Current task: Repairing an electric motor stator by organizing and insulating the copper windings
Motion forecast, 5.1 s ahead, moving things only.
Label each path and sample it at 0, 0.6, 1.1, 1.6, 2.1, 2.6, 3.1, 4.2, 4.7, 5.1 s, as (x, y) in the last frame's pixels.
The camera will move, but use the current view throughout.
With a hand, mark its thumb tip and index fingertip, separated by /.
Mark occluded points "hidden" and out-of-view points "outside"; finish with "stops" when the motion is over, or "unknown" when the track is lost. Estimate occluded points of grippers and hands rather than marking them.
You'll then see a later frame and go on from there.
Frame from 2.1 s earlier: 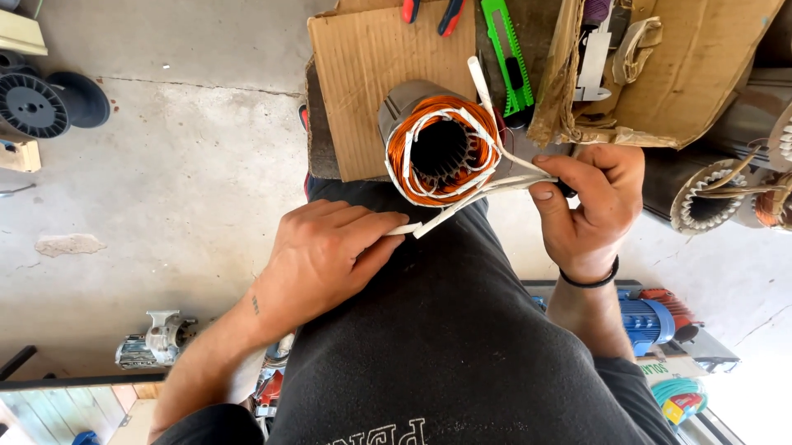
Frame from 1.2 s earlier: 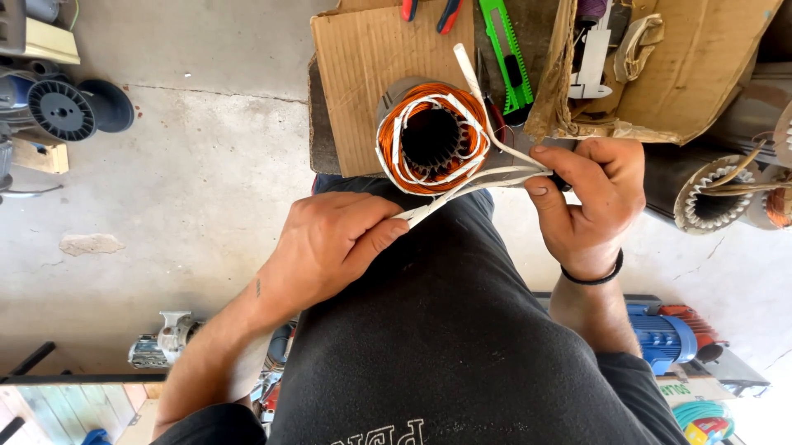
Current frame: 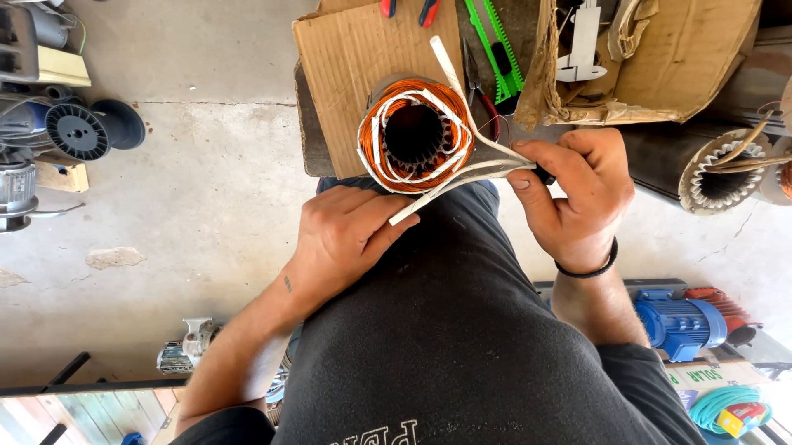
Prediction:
copper-wound stator with white leads: (413, 132) (415, 131) (415, 131) (418, 136) (415, 134) (412, 121) (417, 126) (431, 117) (432, 112) (428, 101)
left hand: (414, 215)/(407, 209) (418, 209)/(422, 199) (426, 205)/(426, 196) (417, 231)/(418, 205) (425, 208)/(437, 206) (411, 219)/(436, 194) (409, 202)/(365, 161) (465, 163)/(489, 103) (457, 171)/(472, 120) (476, 233)/(521, 110)
right hand: (515, 169)/(521, 146) (514, 165)/(522, 141) (517, 165)/(524, 141) (513, 167)/(523, 142) (500, 170)/(515, 141) (470, 156)/(482, 124) (477, 156)/(485, 130) (469, 150)/(488, 135) (474, 142)/(489, 143) (494, 140)/(495, 154)

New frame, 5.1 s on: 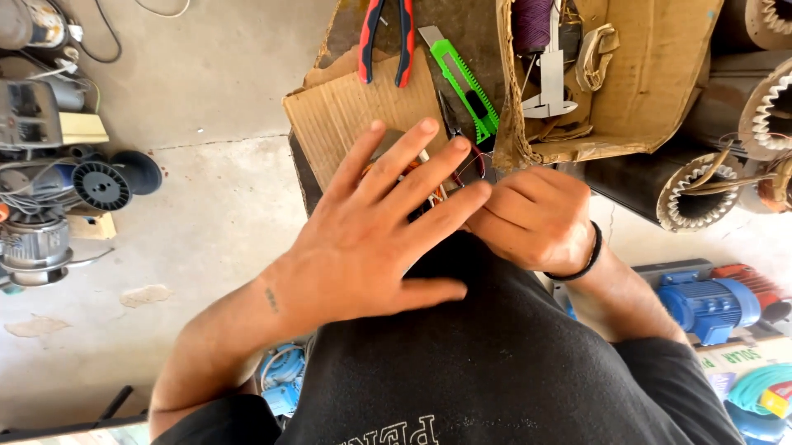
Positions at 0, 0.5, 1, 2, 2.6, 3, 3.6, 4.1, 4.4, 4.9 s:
copper-wound stator with white leads: (408, 179) (408, 182) (414, 176) (410, 175) (424, 173) (422, 174) (420, 186) (417, 191) (423, 203) (429, 196)
left hand: (464, 295)/(488, 191) (443, 214)/(442, 199) (450, 207)/(448, 199) (448, 208)/(445, 203) (458, 197)/(446, 211) (452, 201)/(447, 211) (452, 214)/(447, 216) (463, 220)/(453, 214) (466, 226)/(455, 221) (467, 217)/(480, 190)
right hand: (471, 211)/(476, 218) (447, 216)/(465, 207) (457, 214)/(472, 203) (450, 211)/(470, 206) (520, 232)/(537, 212) (480, 185)/(467, 161) (461, 221)/(462, 213) (448, 208)/(457, 194) (460, 208)/(451, 206) (458, 199)/(451, 184)

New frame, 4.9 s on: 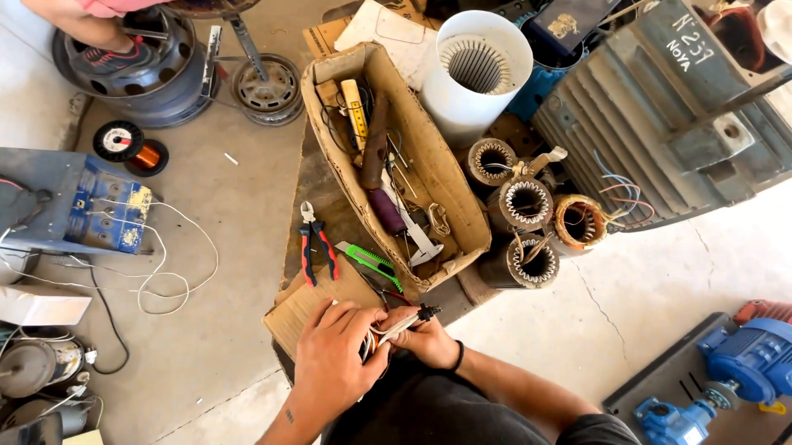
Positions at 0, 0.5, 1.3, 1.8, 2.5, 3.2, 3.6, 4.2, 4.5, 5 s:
copper-wound stator with white leads: (353, 334) (346, 334) (344, 330) (341, 331) (340, 324) (344, 323) (340, 331) (336, 323) stops
thin copper tie wire: hidden hidden hidden hidden (379, 317) (385, 343) hidden hidden hidden (383, 336)
left hand: (384, 338)/(381, 317) (387, 340)/(376, 339) (386, 336)/(376, 338) (374, 331)/(369, 339) (371, 327)/(367, 341) (370, 327)/(368, 340) (373, 332)/(369, 335) (365, 326)/(370, 327) stops
right hand: (392, 336)/(386, 330) (393, 339)/(385, 332) (399, 365)/(398, 360) (369, 300)/(385, 308) (373, 313)/(382, 319) (395, 367)/(399, 369) (381, 309)/(396, 325) (392, 323)/(400, 316) (395, 334)/(407, 342) (387, 338)/(380, 329)

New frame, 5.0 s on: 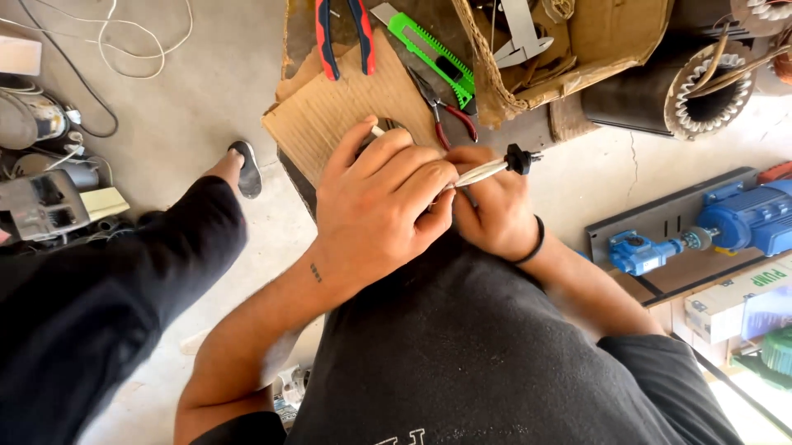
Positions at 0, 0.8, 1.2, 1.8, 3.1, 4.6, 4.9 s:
copper-wound stator with white leads: (391, 161) (386, 169) (381, 167) (389, 164) (359, 177) (370, 182) (386, 172)
thin copper tie wire: (453, 185) (454, 188) (424, 203) hidden hidden hidden (500, 223)
left hand: (444, 170)/(441, 176) (441, 177)/(438, 178) (443, 190)/(452, 112) (435, 179)/(446, 162) (453, 190)/(431, 192) (460, 196)/(442, 203) (481, 204)/(470, 181)
right hand: (452, 184)/(442, 168) (466, 182)/(479, 175) (433, 215)/(435, 200) (485, 244)/(481, 227) (470, 220)/(493, 223) (479, 219)/(509, 214) (595, 213)/(593, 162)

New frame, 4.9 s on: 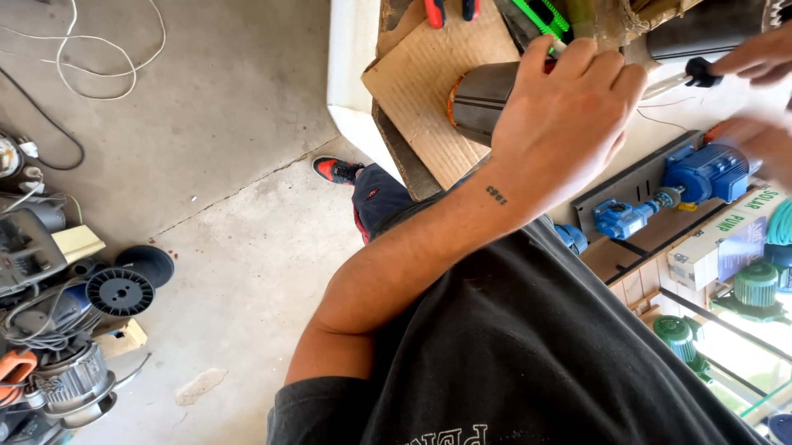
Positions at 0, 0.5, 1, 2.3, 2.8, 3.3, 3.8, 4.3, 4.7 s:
thin copper tie wire: (656, 120) hidden hidden hidden hidden (622, 117) (638, 110) (658, 101) (676, 92)
left hand: (620, 111)/(618, 82) (616, 104)/(614, 89) (615, 97)/(610, 91) (617, 95)/(610, 93) (613, 101)/(608, 96) (620, 112)/(611, 96) (616, 102)/(614, 96) (615, 101)/(610, 100) (624, 109)/(623, 81)
right hand: (696, 122)/(679, 76) (632, 98)/(636, 119) (634, 101)/(660, 98) (662, 77)/(659, 113) (629, 121)/(665, 122) (648, 115)/(624, 120) (640, 109)/(657, 114) (631, 121)/(668, 123) (664, 186)/(660, 163)

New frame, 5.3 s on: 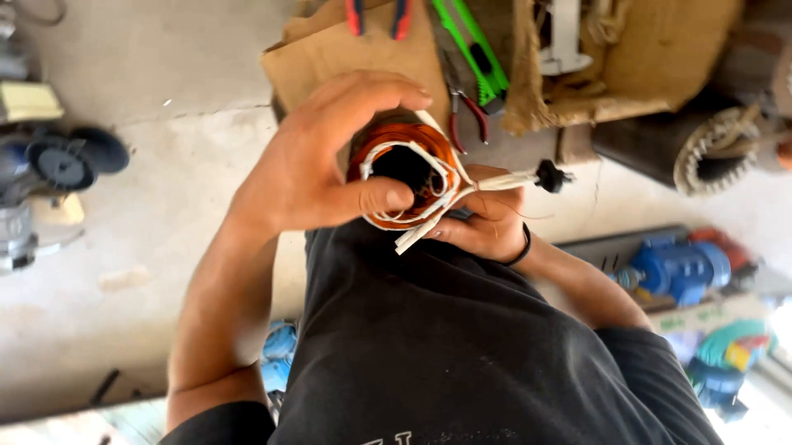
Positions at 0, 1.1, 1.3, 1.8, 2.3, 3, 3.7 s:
copper-wound stator with white leads: (403, 171) (407, 159) (406, 161) (401, 156) (401, 155) (401, 151) (402, 145)
thin copper tie wire: (493, 210) (513, 192) (489, 192) (487, 188) (486, 188) (490, 184) (503, 150)
left hand: (419, 194)/(423, 100) (404, 223)/(420, 109) (398, 223)/(426, 102) (397, 218)/(425, 89) (400, 220)/(422, 91) (400, 221)/(408, 106) (374, 168)/(424, 87)
right hand: (427, 234)/(426, 204) (415, 230)/(457, 210) (414, 226)/(434, 228) (413, 232)/(433, 227) (408, 229)/(414, 225) (421, 218)/(417, 224) (464, 226)/(458, 228)

